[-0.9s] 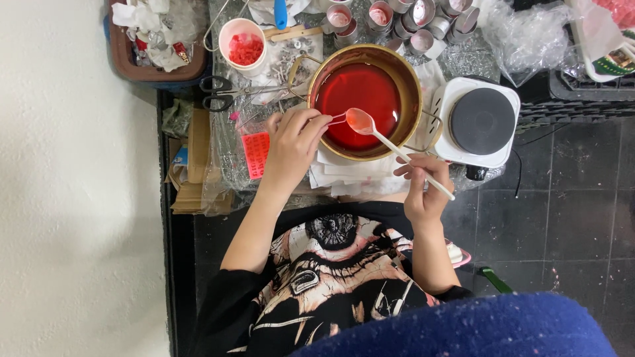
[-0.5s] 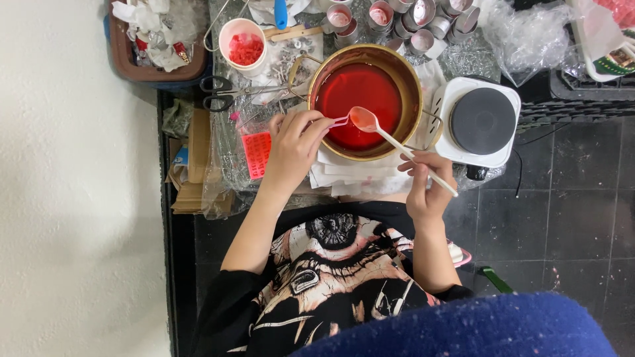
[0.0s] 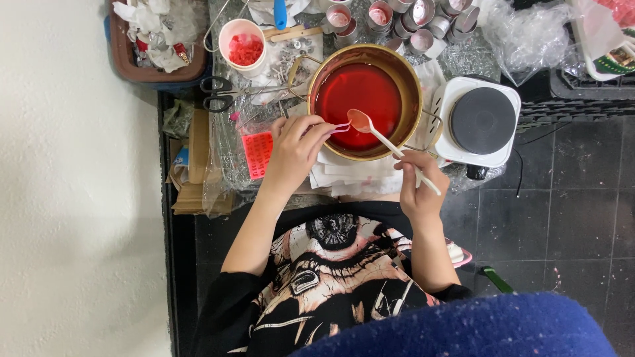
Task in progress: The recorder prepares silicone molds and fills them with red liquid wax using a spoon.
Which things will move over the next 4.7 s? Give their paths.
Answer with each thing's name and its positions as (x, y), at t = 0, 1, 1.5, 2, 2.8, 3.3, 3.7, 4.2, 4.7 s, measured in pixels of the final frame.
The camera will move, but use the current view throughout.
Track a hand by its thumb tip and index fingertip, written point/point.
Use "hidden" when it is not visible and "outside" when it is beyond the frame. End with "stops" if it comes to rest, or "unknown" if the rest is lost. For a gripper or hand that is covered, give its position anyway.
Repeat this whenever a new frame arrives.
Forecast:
white plastic spoon: (394, 150) (395, 147) (394, 147) (395, 147) (399, 144) (330, 164) (318, 169) (322, 167) (323, 165)
pink plastic tweezers: (336, 129) (258, 149) (259, 164) (260, 164) (245, 161) (242, 163) (246, 165) (256, 161) (257, 164)
left hand: (328, 138)/(330, 128) (255, 159)/(253, 150) (251, 172)/(253, 164) (248, 173)/(254, 162) (241, 168)/(240, 161) (239, 170)/(238, 163) (242, 170)/(241, 164) (248, 170)/(248, 164) (247, 172)/(252, 163)
right hand: (408, 160)/(407, 158) (409, 149)/(408, 149) (408, 150)/(408, 150) (409, 149)/(408, 149) (424, 148)/(417, 147) (352, 168)/(349, 165) (334, 173)/(332, 170) (337, 170)/(335, 168) (339, 169)/(337, 166)

